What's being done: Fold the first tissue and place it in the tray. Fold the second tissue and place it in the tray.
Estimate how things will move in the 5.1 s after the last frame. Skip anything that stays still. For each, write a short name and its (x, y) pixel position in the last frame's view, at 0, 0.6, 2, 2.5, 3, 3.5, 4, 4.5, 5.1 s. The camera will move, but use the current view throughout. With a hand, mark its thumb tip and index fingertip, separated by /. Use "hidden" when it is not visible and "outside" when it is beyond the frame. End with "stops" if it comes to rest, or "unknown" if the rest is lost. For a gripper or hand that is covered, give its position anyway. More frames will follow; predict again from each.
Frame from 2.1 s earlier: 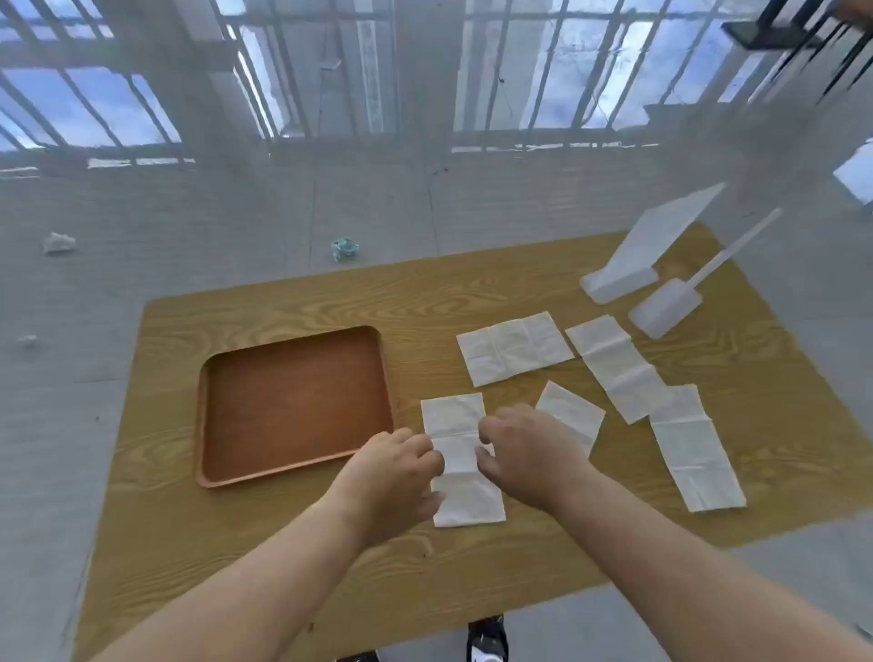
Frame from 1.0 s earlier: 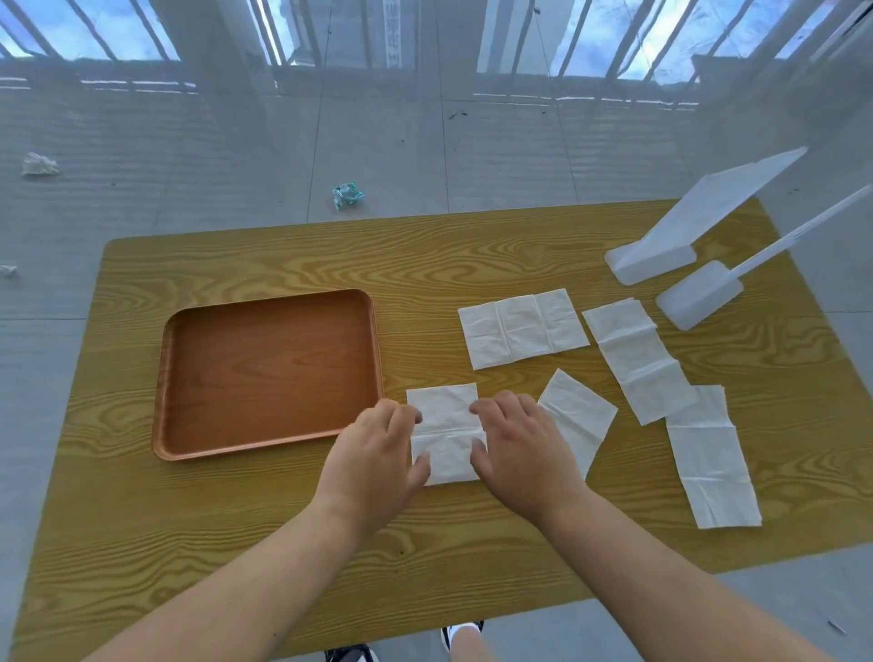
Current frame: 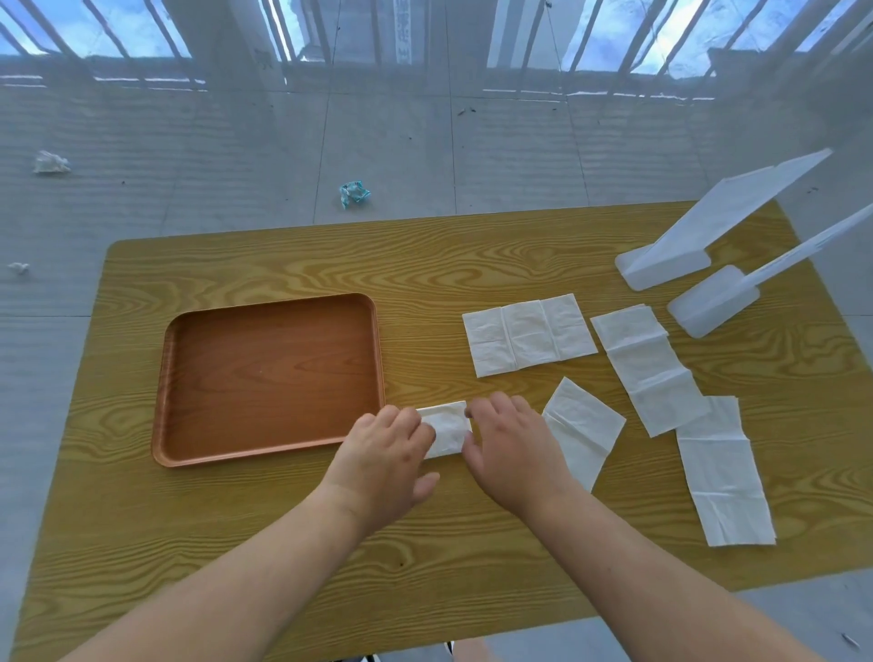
white paper tissue: (442, 429) (440, 398) (270, 370) (270, 370) (270, 370) (270, 370) (270, 370) (270, 370) hidden
white paper tissue: (581, 433) (581, 433) (481, 429) (458, 417) (461, 419) (458, 423) (462, 421) (403, 393) (240, 363)
left hand: (434, 479)/(416, 446) (439, 428)/(418, 394) (438, 519)/(441, 483) (449, 473)/(436, 466) (435, 482)/(427, 456) (451, 455)/(435, 433) (436, 442)/(428, 438) (410, 406)/(371, 366) (234, 358)/(213, 349)
right hand: (467, 432)/(468, 415) (446, 399)/(432, 400) (480, 460)/(472, 435) (456, 502)/(459, 468) (482, 460)/(484, 444) (474, 449)/(474, 451) (487, 448)/(495, 478) (426, 398)/(416, 391) (291, 351)/(304, 361)

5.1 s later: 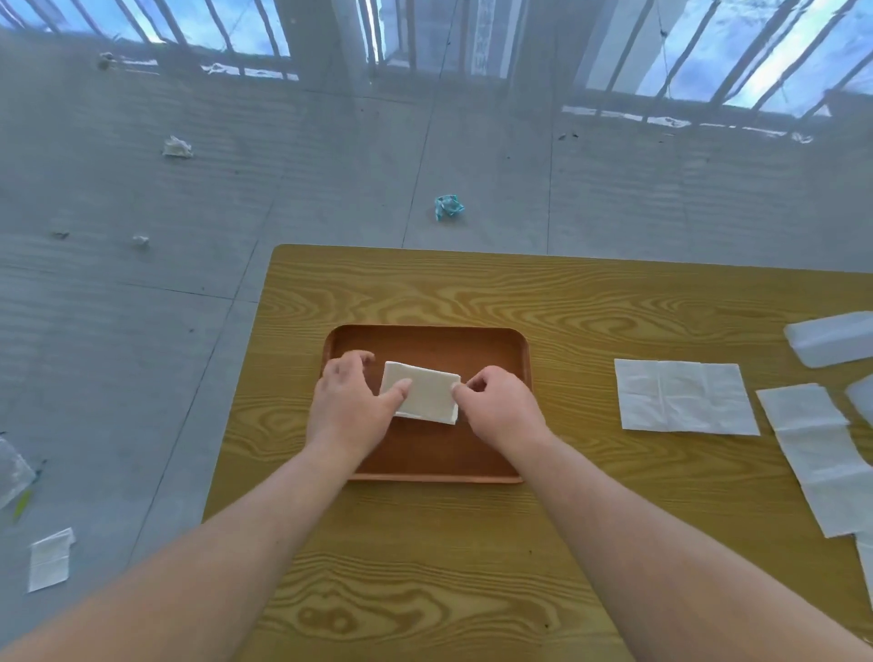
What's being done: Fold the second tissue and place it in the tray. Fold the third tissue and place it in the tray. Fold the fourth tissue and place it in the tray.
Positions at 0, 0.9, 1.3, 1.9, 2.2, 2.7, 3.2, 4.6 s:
white paper tissue: (420, 393) (452, 403) (452, 403) (452, 403) (452, 403) (452, 403) (452, 403) hidden
white paper tissue: (685, 397) (603, 485) (601, 480) (606, 441) (600, 453) (610, 461) (615, 460) (419, 393)
white paper tissue: (821, 456) (821, 456) (821, 456) (821, 456) (821, 456) (821, 456) (821, 456) (655, 406)
left hand: (403, 383)/(377, 369) (575, 531)/(572, 531) (628, 543)/(599, 490) (618, 530)/(615, 487) (597, 504)/(586, 504) (606, 493)/(587, 446) (600, 469)/(593, 471) (520, 468)/(511, 431)
right hand: (459, 385)/(466, 396) (637, 580)/(617, 530) (645, 544)/(641, 543) (664, 520)/(657, 475) (643, 548)/(626, 504) (655, 482)/(661, 496) (656, 490)/(665, 525) (612, 451)/(639, 426)

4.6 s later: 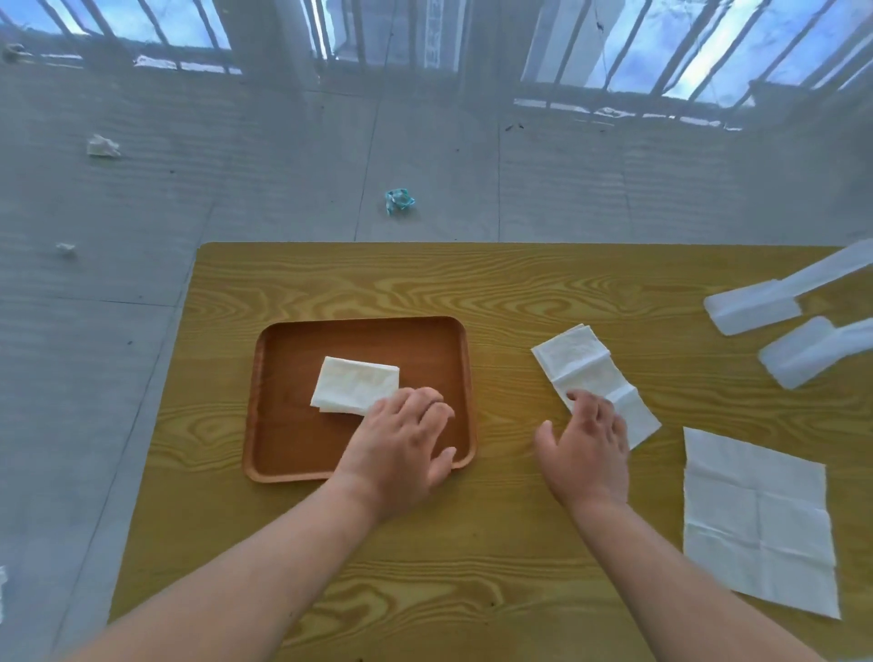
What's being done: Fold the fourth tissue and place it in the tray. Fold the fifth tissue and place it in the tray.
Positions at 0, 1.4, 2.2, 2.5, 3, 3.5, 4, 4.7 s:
white paper tissue: (593, 382) (589, 432) (572, 438) (577, 446) (496, 417) (360, 386) stops
white paper tissue: (758, 520) (758, 520) (758, 520) (758, 520) (758, 520) (758, 520) (758, 520) (536, 431)
left hand: (455, 452)/(447, 416) (542, 481)/(542, 450) (569, 449)/(519, 407) (561, 439)/(551, 430) (491, 415)/(485, 409) (338, 385)/(304, 357) (518, 499)/(525, 446) (534, 519)/(535, 461)
right hand: (546, 428)/(571, 401) (601, 462)/(609, 433) (596, 477)/(597, 446) (578, 498)/(570, 468) (509, 423)/(503, 414) (396, 385)/(402, 381) (652, 504)/(691, 474) (555, 524)/(554, 467)

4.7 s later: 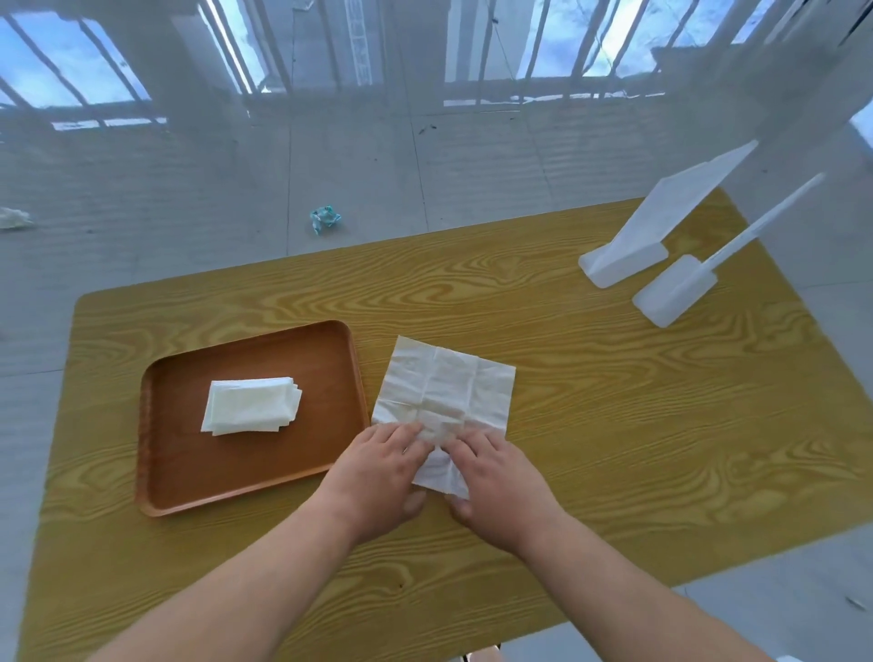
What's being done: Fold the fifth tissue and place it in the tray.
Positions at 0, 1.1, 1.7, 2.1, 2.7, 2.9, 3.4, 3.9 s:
white paper tissue: (442, 412) (446, 409) (432, 414) (491, 407) (465, 413) (460, 414) (462, 414) (457, 422)
left hand: (426, 494)/(428, 440) (422, 422)/(414, 391) (448, 465)/(432, 419) (438, 477)/(431, 468) (441, 466)/(428, 465) (446, 453)/(435, 434) (436, 454)/(432, 452) (441, 444)/(412, 403)
right hand: (446, 494)/(444, 442) (477, 466)/(470, 436) (480, 471)/(471, 435) (470, 482)/(462, 449) (466, 501)/(465, 448) (477, 464)/(485, 476) (473, 480)/(477, 435) (488, 431)/(493, 420)

